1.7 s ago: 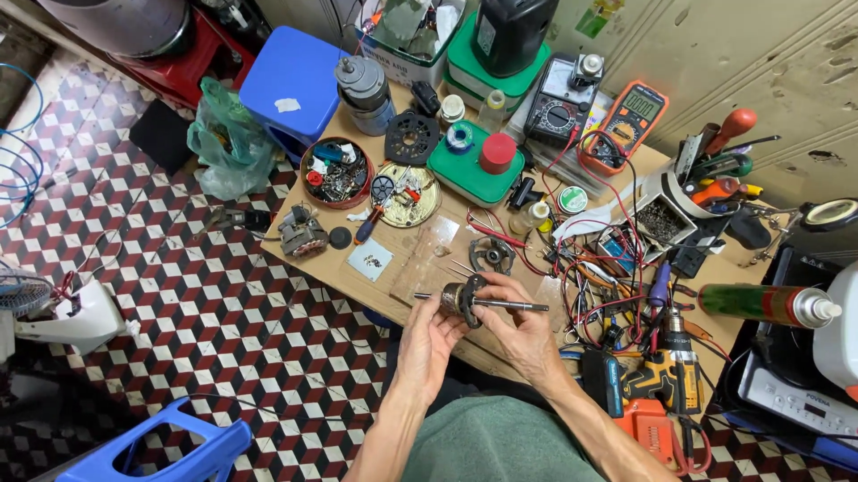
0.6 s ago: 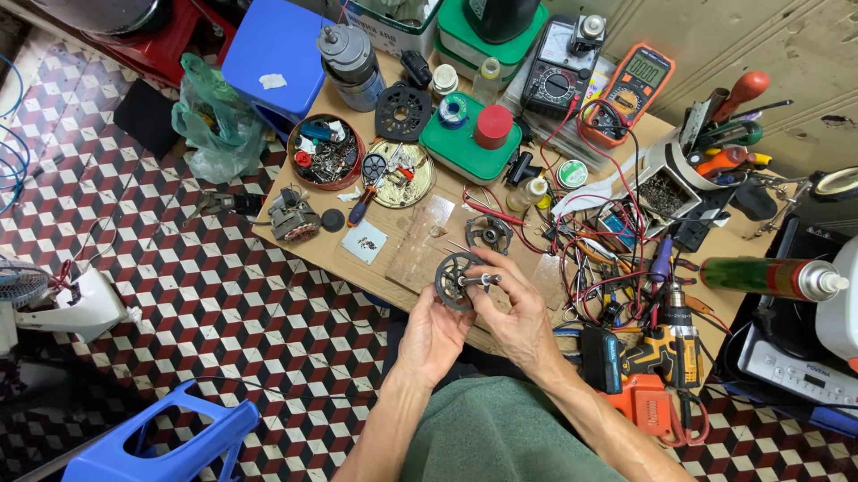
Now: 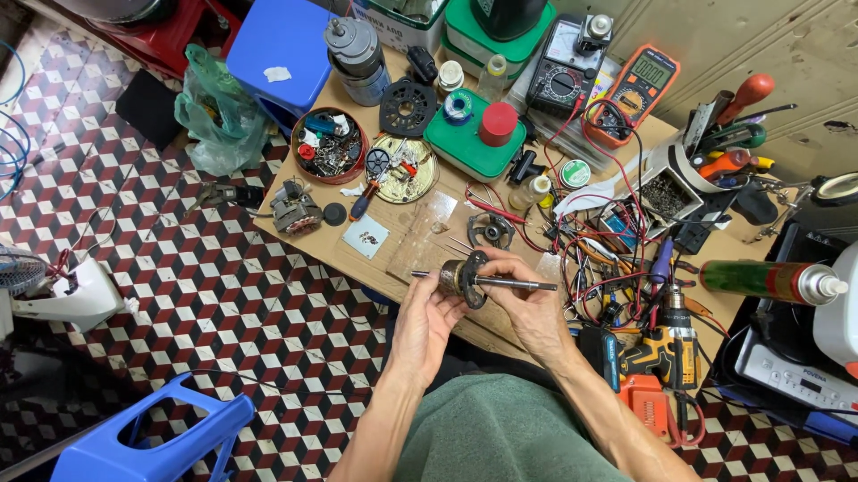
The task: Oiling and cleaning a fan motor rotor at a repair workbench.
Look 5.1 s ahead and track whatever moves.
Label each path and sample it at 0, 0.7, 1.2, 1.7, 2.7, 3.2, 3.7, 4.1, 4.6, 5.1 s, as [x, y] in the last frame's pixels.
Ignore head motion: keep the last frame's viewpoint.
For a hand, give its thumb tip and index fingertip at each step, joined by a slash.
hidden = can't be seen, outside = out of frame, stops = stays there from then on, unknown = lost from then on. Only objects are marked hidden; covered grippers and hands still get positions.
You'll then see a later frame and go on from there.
fan motor rotor with steel shaft and round end bracket: [464, 278] [467, 278] [471, 276] [489, 281] [504, 287] [499, 286] stops
left hand: [432, 274]/[446, 273] [434, 274]/[440, 271] [433, 271]/[444, 269] [459, 284]/[461, 272] [491, 308]/[483, 285] [484, 305]/[482, 282] [478, 301]/[475, 281] [468, 295]/[469, 281] stops
right hand: [485, 287]/[481, 278] [536, 300]/[542, 279] [496, 293]/[496, 276] [505, 295]/[499, 279] [508, 298]/[499, 281] [502, 296]/[494, 279] [509, 295]/[499, 279] [513, 296]/[504, 279] [521, 298]/[511, 277] [523, 294]/[515, 274]

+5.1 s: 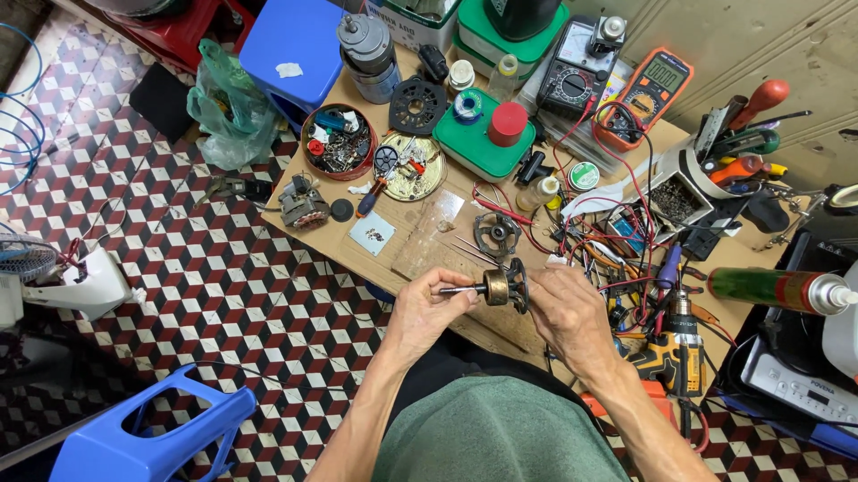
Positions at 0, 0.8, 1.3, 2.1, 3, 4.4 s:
fan motor rotor with steel shaft and round end bracket: [503, 287] [506, 286] [494, 297] [502, 305] [501, 300] [495, 294]
left hand: [471, 296]/[469, 286] [462, 289]/[464, 275] [470, 283]/[472, 266] [482, 293]/[485, 275] [470, 306]/[466, 282] [444, 286]/[449, 281]
right hand: [530, 298]/[522, 277] [520, 303]/[511, 287] [503, 314]/[493, 310] [510, 319]/[499, 312] [513, 312]/[504, 302] [523, 311]/[515, 296]

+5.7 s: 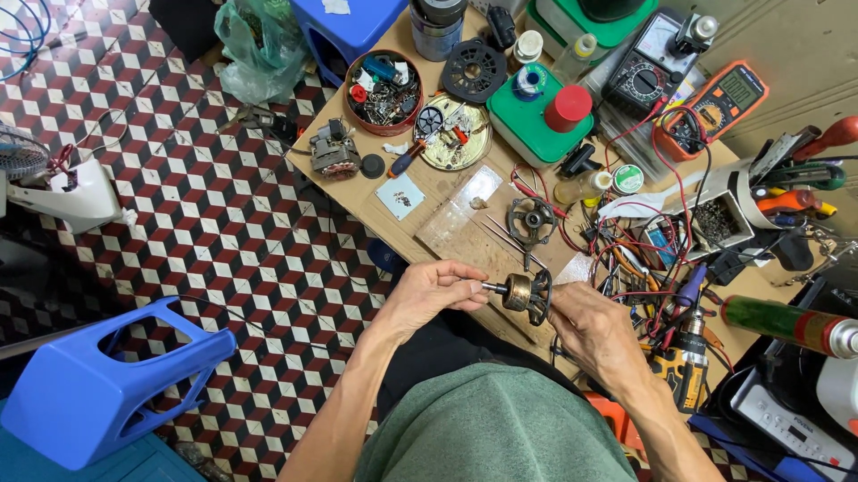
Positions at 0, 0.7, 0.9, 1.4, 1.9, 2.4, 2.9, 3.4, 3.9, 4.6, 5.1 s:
fan motor rotor with steel shaft and round end bracket: [524, 293] [526, 289] [533, 287] [545, 288] [545, 286] [545, 279] [541, 286] [577, 292] [571, 289] [553, 291] [547, 291]
left hand: [473, 284]/[481, 277] [475, 281]/[482, 275] [499, 295]/[505, 279] [520, 301]/[524, 278] [522, 297]/[521, 279] [513, 287]/[514, 261] [504, 286]/[504, 272] [463, 258]/[470, 260] [480, 257]/[490, 262] [482, 257]/[489, 254] [477, 249]/[488, 249]
right hand: [550, 311]/[546, 302] [549, 307]/[543, 294] [553, 304]/[545, 289] [552, 301]/[546, 289] [551, 299]/[549, 282] [556, 297]/[554, 281] [561, 305]/[553, 288] [584, 308]/[583, 311] [575, 304]/[572, 299] [563, 310]/[557, 295] [559, 309]/[551, 301]

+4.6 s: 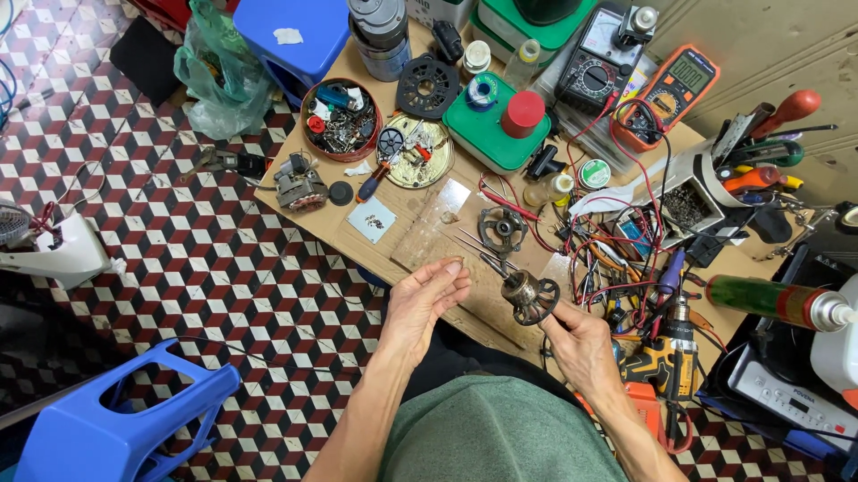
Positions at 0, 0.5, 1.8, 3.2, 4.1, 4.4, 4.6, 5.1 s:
fan motor rotor with steel shaft and round end bracket: [527, 295] [522, 294] [510, 295] [494, 300] [533, 305] [524, 299] [521, 303] [529, 294]
left hand: [451, 269]/[459, 264] [445, 262]/[458, 260] [444, 270]/[458, 266] [465, 287]/[475, 285] [517, 328]/[522, 298] [498, 303]/[507, 292] [493, 299]/[504, 296] [513, 302]/[520, 277]
right hand: [538, 312]/[531, 297] [534, 311]/[527, 303] [528, 314]/[523, 304] [510, 321]/[498, 326] [529, 317]/[520, 308] [526, 310]/[518, 298] stops

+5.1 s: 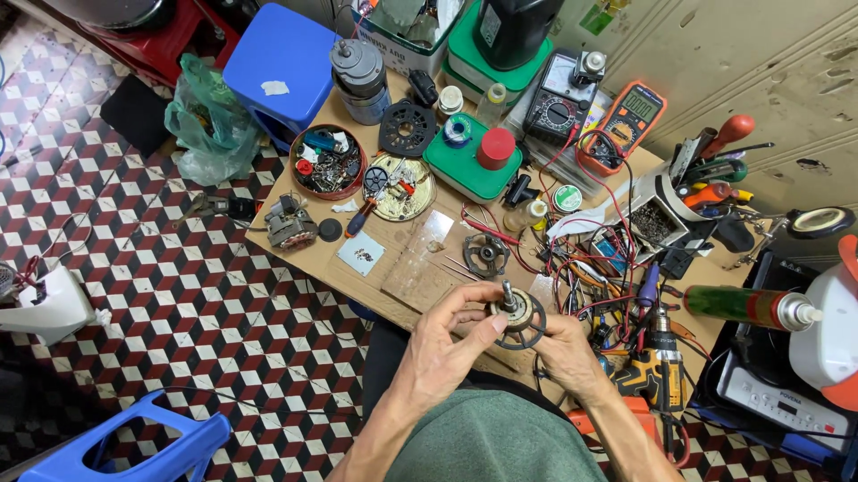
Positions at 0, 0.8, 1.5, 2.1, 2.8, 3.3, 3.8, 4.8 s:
fan motor rotor with steel shaft and round end bracket: [515, 315] [475, 300] [454, 276] [447, 275] [456, 282] [459, 281] [413, 295] [357, 265]
left hand: [500, 322]/[504, 298] [446, 292]/[455, 271] [446, 270]/[470, 278] [438, 271]/[458, 274] [447, 279]/[466, 276] [452, 277]/[467, 278] [419, 291]/[422, 289] [371, 271]/[361, 265]
right hand: [518, 330]/[506, 324] [484, 320]/[470, 312] [518, 284]/[489, 299] [498, 318]/[497, 310] [488, 308]/[494, 292] [499, 298]/[502, 287] [568, 274]/[548, 285] [449, 233]/[446, 229]

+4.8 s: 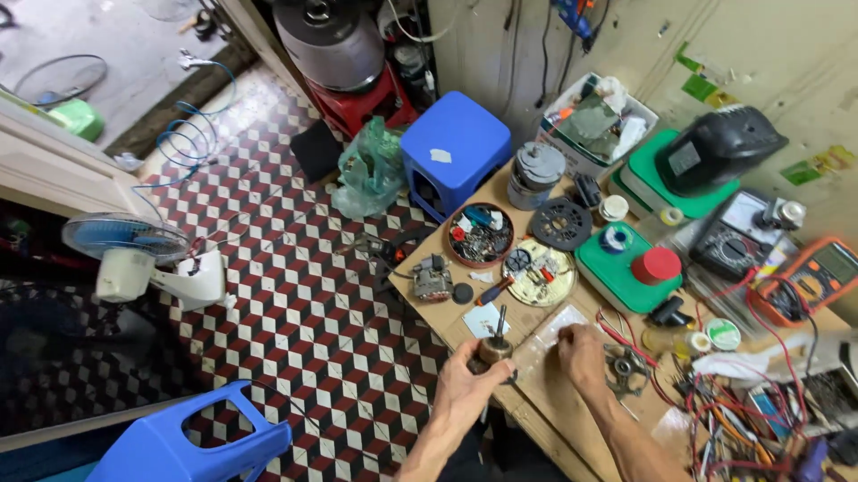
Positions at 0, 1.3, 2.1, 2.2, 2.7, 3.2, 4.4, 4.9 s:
fan motor rotor with steel shaft and round end bracket: [495, 353] outside [744, 397] [749, 399] [743, 413] [744, 432] [750, 403] [761, 404]
left hand: [511, 365]/[495, 352] outside [739, 428]/[767, 365] [739, 426]/[771, 366] [765, 447]/[765, 423] [752, 457]/[758, 452] [690, 369]/[647, 381] [694, 378]/[711, 365]
right hand: [564, 337]/[562, 332] outside [777, 429]/[770, 419] [779, 431]/[768, 425] [786, 437]/[783, 426] [774, 456]/[778, 424] [789, 432]/[773, 411] [795, 432]/[780, 409]

